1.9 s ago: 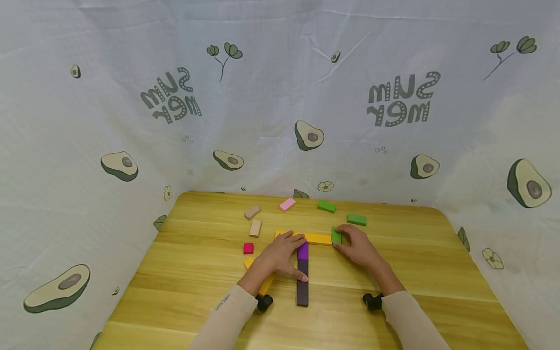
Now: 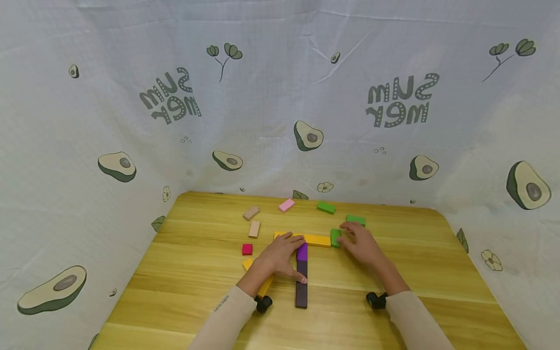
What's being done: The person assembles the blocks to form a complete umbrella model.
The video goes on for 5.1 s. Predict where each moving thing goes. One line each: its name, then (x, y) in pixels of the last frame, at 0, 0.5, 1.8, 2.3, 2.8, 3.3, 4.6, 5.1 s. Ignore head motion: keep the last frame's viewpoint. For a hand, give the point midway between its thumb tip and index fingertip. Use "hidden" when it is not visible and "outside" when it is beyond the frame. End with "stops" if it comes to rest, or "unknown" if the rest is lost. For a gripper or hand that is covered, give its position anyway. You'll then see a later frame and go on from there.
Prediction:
green block: (355, 220) (356, 220) (352, 222) (339, 220) (330, 220) stops
right hand: (351, 234) (369, 220) (365, 223) (351, 221) (342, 221) stops

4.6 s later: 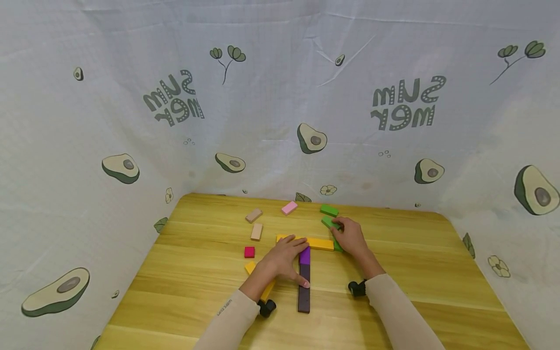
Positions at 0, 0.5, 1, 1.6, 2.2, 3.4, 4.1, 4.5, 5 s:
green block: (329, 210) (329, 210) (329, 210) (329, 210) (334, 213) (319, 212) (313, 215) stops
right hand: (343, 226) (344, 225) (347, 221) (348, 213) (350, 219) (333, 215) (327, 217) stops

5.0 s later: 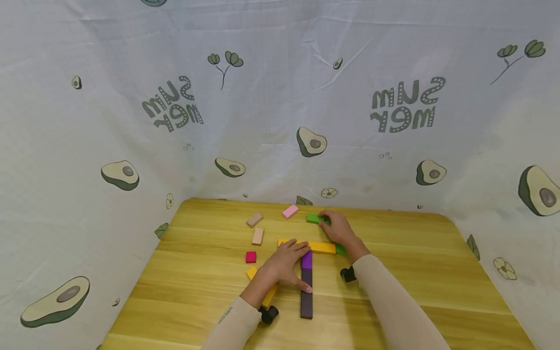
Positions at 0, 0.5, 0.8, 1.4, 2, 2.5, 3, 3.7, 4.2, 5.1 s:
plain wooden block: (257, 236) (257, 236) (257, 236) (257, 236) (257, 236) (257, 236) (257, 236) (258, 235) (261, 236) (271, 236)
right hand: (330, 220) (330, 220) (331, 218) (337, 233) (336, 234) unknown

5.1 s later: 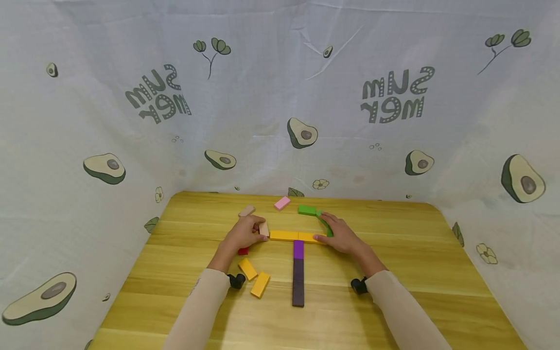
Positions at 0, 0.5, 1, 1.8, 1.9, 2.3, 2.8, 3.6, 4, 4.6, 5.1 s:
plain wooden block: (247, 211) (247, 211) (247, 211) (247, 211) (247, 211) (247, 211) (246, 211) (260, 211) (271, 210) stops
left hand: (277, 231) (278, 231) (278, 231) (277, 229) (275, 225) (259, 212) (256, 213) (271, 213) (281, 212) stops

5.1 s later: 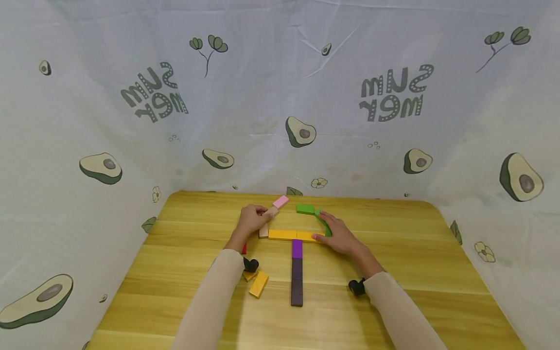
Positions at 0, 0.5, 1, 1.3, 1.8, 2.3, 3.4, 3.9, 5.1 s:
left hand: (279, 214) (279, 213) (279, 214) (280, 212) (285, 202) (292, 205) (298, 209) (298, 210) (291, 210)

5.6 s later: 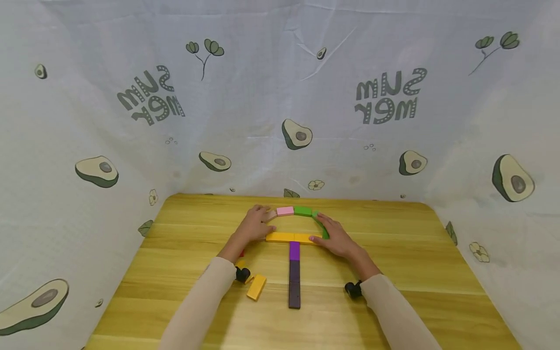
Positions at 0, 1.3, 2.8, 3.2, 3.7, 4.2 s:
yellow block: (256, 287) (256, 287) (256, 285) (258, 286) (260, 287) (266, 299)
left hand: (283, 219) (275, 261) (273, 291) (275, 290) (275, 291) (282, 302)
right hand: (324, 228) (318, 257) (302, 276) unknown

